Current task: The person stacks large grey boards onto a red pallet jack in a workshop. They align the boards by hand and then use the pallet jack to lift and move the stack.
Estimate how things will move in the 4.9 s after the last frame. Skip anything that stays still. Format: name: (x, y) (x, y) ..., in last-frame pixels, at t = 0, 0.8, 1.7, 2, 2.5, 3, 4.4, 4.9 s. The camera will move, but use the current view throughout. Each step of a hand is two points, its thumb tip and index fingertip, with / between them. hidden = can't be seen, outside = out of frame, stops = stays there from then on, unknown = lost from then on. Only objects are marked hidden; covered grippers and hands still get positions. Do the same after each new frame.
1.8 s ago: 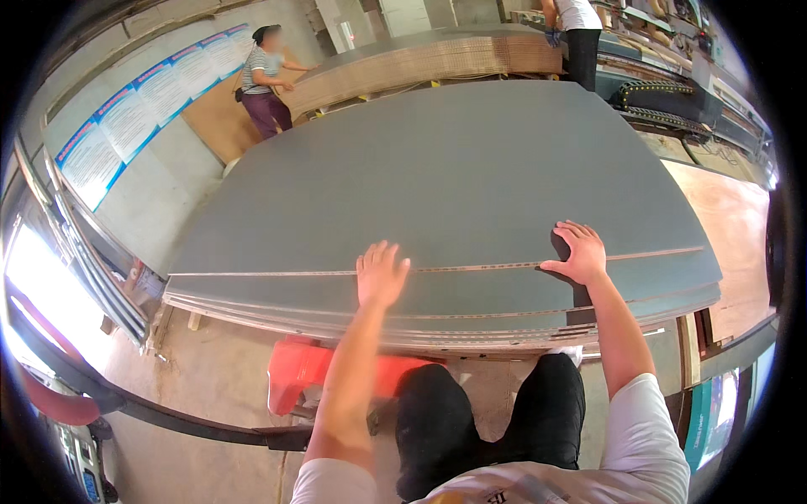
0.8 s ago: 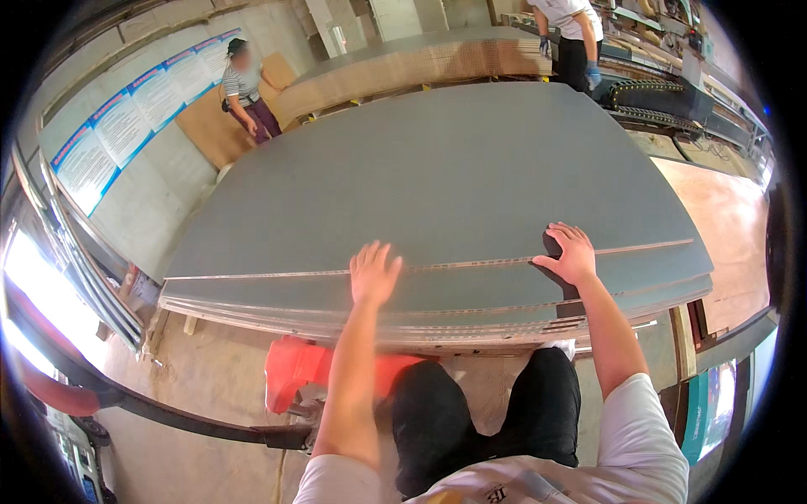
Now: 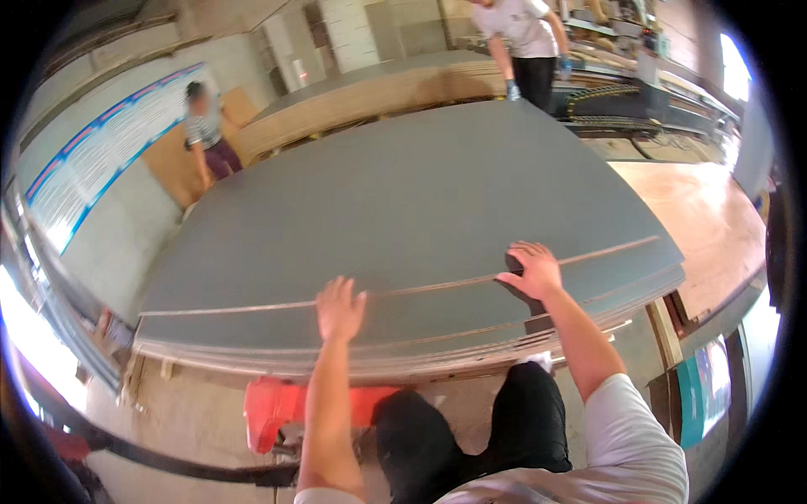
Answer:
large grey board: (391, 195) (385, 100) (385, 100) (385, 100) (385, 100) (385, 100) hidden hidden
large grey board: (422, 312) (422, 312) (422, 312) (422, 312) (423, 213) (411, 222) (382, 193) (381, 193)
left hand: (362, 296)/(349, 280) (357, 297)/(345, 283) (353, 320)/(347, 302) (345, 320)/(339, 307) (340, 319)/(335, 309) (343, 328)/(338, 314) (363, 298)/(352, 280) (362, 299)/(350, 280)
right hand: (504, 276)/(513, 252) (509, 262)/(515, 263) (514, 255)/(520, 266) (509, 262)/(515, 264) (497, 328)/(502, 281) (501, 334)/(506, 285) (526, 269)/(533, 245) (531, 264)/(536, 246)

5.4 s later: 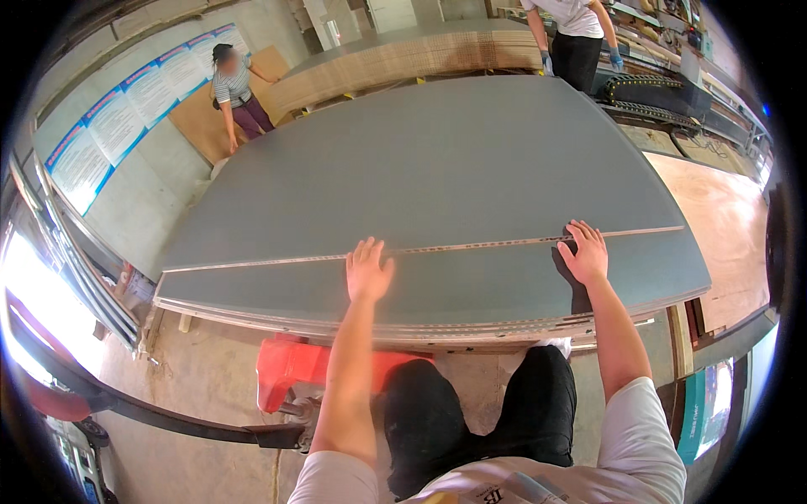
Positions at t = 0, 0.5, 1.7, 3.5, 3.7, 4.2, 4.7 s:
large grey board: (416, 154) (405, 155) (385, 43) (385, 43) (385, 43) (385, 43) hidden
large grey board: (441, 285) (441, 285) (441, 285) (390, 194) (366, 196) (409, 171) (435, 164)
left hand: (390, 261)/(379, 241) (390, 262)/(379, 243) (385, 263)/(375, 250) (370, 296)/(362, 282) (373, 297)/(367, 283) (379, 262)/(362, 248) (382, 269)/(370, 254)
right hand: (564, 244)/(571, 226) (563, 247)/(570, 228) (558, 246)/(564, 235) (543, 319)/(551, 273) (552, 331)/(559, 279) (511, 263)/(524, 232) (549, 263)/(559, 236)

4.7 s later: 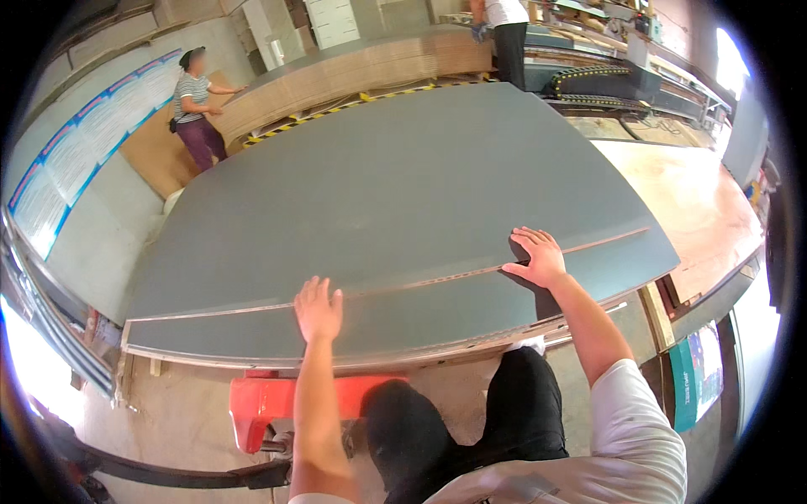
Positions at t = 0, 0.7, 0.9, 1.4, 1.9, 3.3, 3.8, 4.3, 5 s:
large grey board: (378, 183) (396, 176) (398, 174) (392, 179) (393, 169) (322, 88) (322, 88) (322, 88) hidden
large grey board: (410, 318) (410, 318) (410, 318) (410, 318) (410, 318) (410, 318) (410, 318) (410, 318) (388, 226)
left hand: (338, 293)/(324, 279) (334, 294)/(322, 280) (335, 293)/(323, 280) (335, 292)/(323, 280) (335, 292)/(321, 279) (337, 294)/(325, 282) (335, 295)/(323, 284) (342, 300)/(329, 287) (344, 328)/(337, 310)
right hand: (508, 266)/(516, 237) (504, 266)/(516, 237) (505, 267)/(516, 238) (504, 266)/(516, 236) (506, 258)/(517, 235) (520, 245)/(521, 241) (519, 247)/(520, 242) (520, 242)/(522, 239) (504, 333)/(504, 281)

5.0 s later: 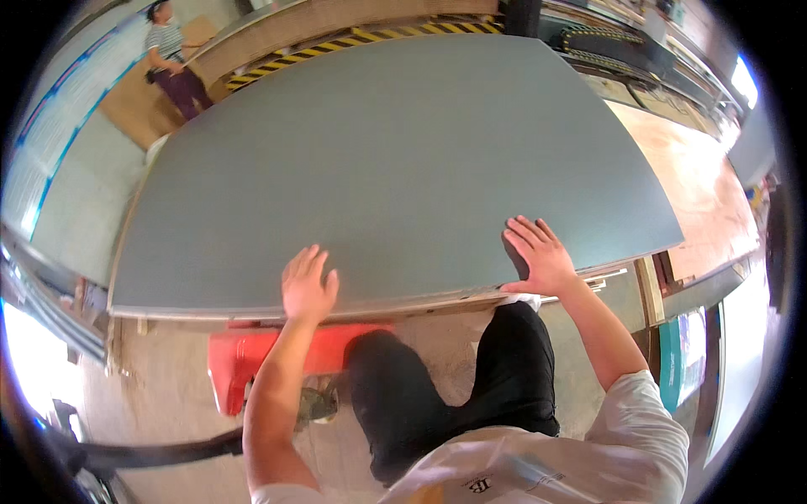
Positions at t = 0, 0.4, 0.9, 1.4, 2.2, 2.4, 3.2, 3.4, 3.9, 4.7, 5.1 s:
large grey board: (385, 157) (393, 149) (417, 107) (397, 113) (403, 120) (420, 111) (546, 11) stops
left hand: (331, 273)/(323, 252) (332, 269)/(325, 247) (320, 231)/(307, 216) (341, 243)/(329, 225) (339, 242)/(328, 224) (334, 241)/(320, 224) (329, 244)/(320, 230) (331, 243)/(320, 230) (330, 243)/(320, 229) (336, 250)/(326, 235) (311, 268)/(304, 256)
right hand: (505, 288)/(510, 231) (505, 283)/(510, 224) (468, 229)/(473, 182) (476, 223)/(488, 184) (489, 222)/(494, 204) (489, 224)/(491, 209) stops

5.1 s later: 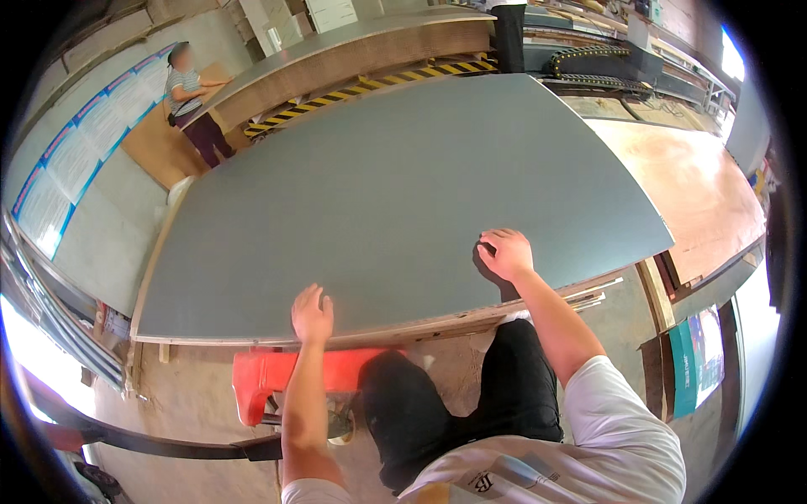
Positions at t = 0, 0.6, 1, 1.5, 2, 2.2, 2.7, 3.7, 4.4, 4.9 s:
large grey board: (385, 195) (385, 195) (385, 195) (385, 195) (358, 204) (341, 210) (337, 192) (449, 139) stops
left hand: (325, 299)/(319, 288) (323, 298)/(321, 293) (322, 300)/(320, 295) (327, 300)/(323, 291) (340, 304)/(334, 290) (343, 308)/(336, 294) (320, 269)/(312, 262) (334, 272)/(318, 263) (317, 271)/(306, 262) (316, 275)/(307, 264)
right hand: (483, 246)/(485, 240) (484, 246)/(485, 239) (483, 248)/(486, 240) (483, 249)/(486, 239) (481, 311)/(483, 265) (487, 319)/(486, 271) (453, 273)/(454, 232) (461, 254)/(467, 235) (473, 292)/(475, 289) (546, 451)/(540, 458)

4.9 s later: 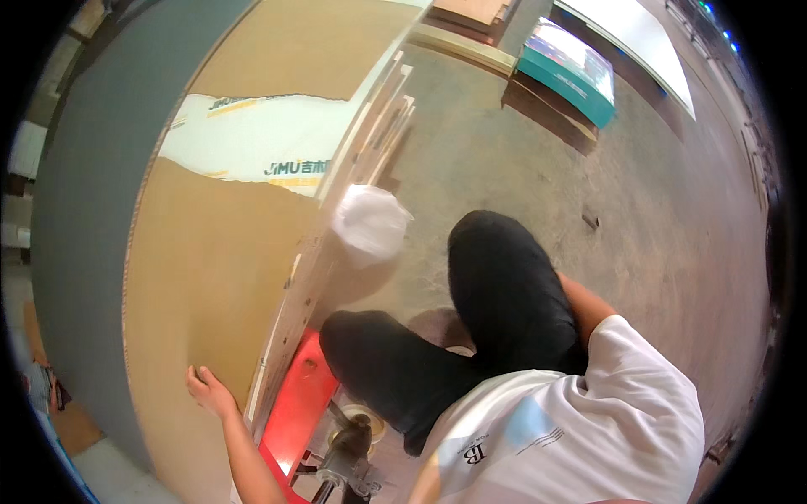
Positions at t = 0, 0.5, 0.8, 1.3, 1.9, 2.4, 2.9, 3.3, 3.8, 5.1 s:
long wooden beam: (464, 48) (464, 48) (464, 48) (476, 49) (463, 88) (473, 155) (475, 285) (400, 256) (422, 228) (445, 244)
white plastic bag: (371, 224) (371, 224) (371, 224) (371, 224) (371, 224) (350, 234) (388, 238) (392, 186) (366, 134) (365, 134)
left hand: (201, 368)/(190, 367) (191, 371)/(177, 376) (267, 224)/(244, 213) (312, 168)/(274, 165) (439, 194)/(439, 171) (336, 255)/(322, 257) (466, 172)/(457, 165) (463, 254)/(458, 240) (479, 262)/(465, 246) (521, 331)/(489, 326)
right hand: (521, 263)/(525, 271) (551, 203)/(551, 210) (505, 115)/(506, 108) (497, 74)/(496, 64) (487, 114)/(490, 108) (486, 175)/(497, 167) (442, 247)/(436, 241) (379, 167)/(356, 166) (324, 140)/(311, 121) (307, 157)/(282, 134)

